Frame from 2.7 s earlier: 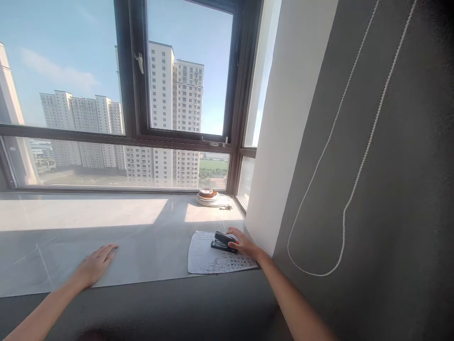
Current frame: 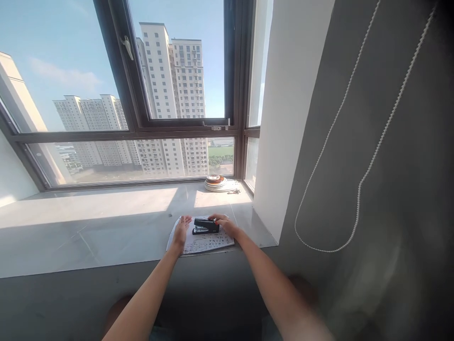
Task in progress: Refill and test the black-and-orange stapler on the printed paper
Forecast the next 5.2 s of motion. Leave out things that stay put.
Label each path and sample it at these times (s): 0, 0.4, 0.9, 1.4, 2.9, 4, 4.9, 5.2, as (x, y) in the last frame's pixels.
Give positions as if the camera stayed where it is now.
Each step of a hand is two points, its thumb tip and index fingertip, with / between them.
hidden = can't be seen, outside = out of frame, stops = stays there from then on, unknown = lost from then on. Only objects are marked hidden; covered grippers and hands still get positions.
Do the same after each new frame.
black-and-orange stapler: (206, 225) (206, 226) (192, 218) (204, 217) (208, 223) stops
left hand: (183, 216)/(190, 217) (176, 217)/(186, 217) (169, 223)/(182, 216) (179, 224)/(183, 218) (171, 216)/(173, 214) (167, 224)/(171, 219) (167, 221)/(168, 222) (174, 212)/(177, 212)
right hand: (217, 223)/(208, 222) (214, 223)/(207, 219) (199, 222)/(192, 218) (205, 222)/(204, 215) (241, 208)/(239, 208) (212, 233)/(214, 227) (212, 232)/(215, 227) (213, 227)/(216, 226)

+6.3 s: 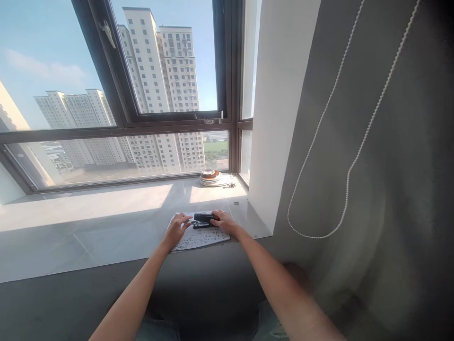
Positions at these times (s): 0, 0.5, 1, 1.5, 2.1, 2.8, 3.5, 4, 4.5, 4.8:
left hand: (191, 221)/(194, 219) (192, 222)/(193, 222) (192, 223)/(194, 221) (188, 224)/(186, 221) (189, 223)/(189, 215) (137, 233)/(135, 232) (133, 229)/(135, 230) (107, 228)/(116, 227) (116, 227)/(122, 228) (124, 227)/(128, 228)
right hand: (210, 220)/(210, 220) (210, 220)/(210, 220) (210, 220)/(210, 219) (210, 221)/(211, 220) (209, 222)/(210, 220) (241, 203)/(238, 208) (212, 213)/(207, 212) (180, 218)/(175, 214) (204, 213)/(202, 211) (218, 212)/(217, 211)

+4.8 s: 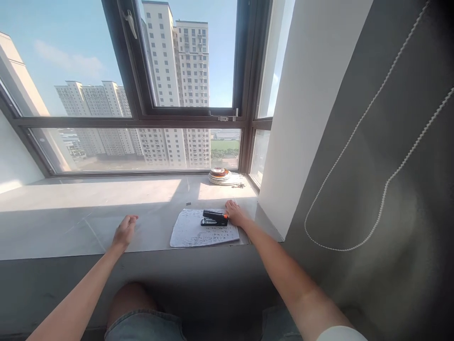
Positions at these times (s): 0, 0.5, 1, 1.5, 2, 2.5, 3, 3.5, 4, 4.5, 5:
black-and-orange stapler: (214, 218) (214, 218) (229, 216) (227, 217) (225, 217) (223, 218) (220, 215) (206, 220) (209, 219) (217, 219) (211, 219)
left hand: (134, 217)/(137, 218) (199, 213)/(203, 209) (204, 223)/(204, 217) (202, 213)/(206, 211) unknown
right hand: (227, 210)/(225, 209) (235, 206)/(233, 204) (228, 215)/(225, 210) (232, 208)/(226, 212) (232, 208)/(228, 214) (231, 208)/(227, 210) (224, 218)/(223, 212) (215, 223)/(207, 221) (213, 222)/(205, 220) (222, 223)/(222, 215) (206, 213)/(202, 209)

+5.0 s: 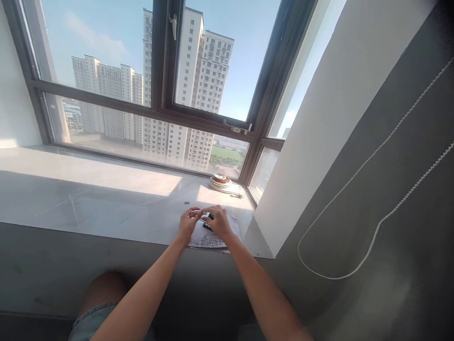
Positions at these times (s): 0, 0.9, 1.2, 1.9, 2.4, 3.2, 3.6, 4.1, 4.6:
strip of staples: (201, 211) (241, 217) stops
strip of staples: (187, 203) (187, 203) (187, 203) hidden hidden (200, 215) (202, 220) stops
left hand: (204, 211)/(200, 211) (188, 201)/(191, 204) (186, 201)/(187, 199) (185, 206)/(187, 205) (188, 202)/(186, 206) (201, 217)/(201, 212) (202, 222)/(202, 219) stops
right hand: (205, 215)/(202, 211) (243, 221)/(242, 217) (242, 222)/(238, 219) (236, 225)/(234, 227) (236, 226)/(234, 227) (218, 233)/(218, 224) stops

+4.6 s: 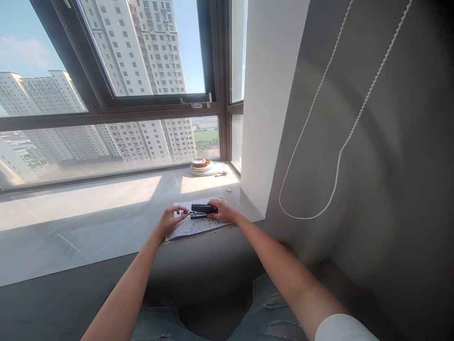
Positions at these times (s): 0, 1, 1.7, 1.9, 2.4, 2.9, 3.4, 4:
black-and-orange stapler: (204, 210) (205, 213) (234, 198) (238, 204) (231, 203) (224, 203) stops
left hand: (188, 214)/(188, 213) (198, 217)/(196, 210) stops
right hand: (207, 216)/(205, 209) (209, 215)/(209, 210) (234, 201)/(236, 197) (239, 206)/(240, 203) unknown

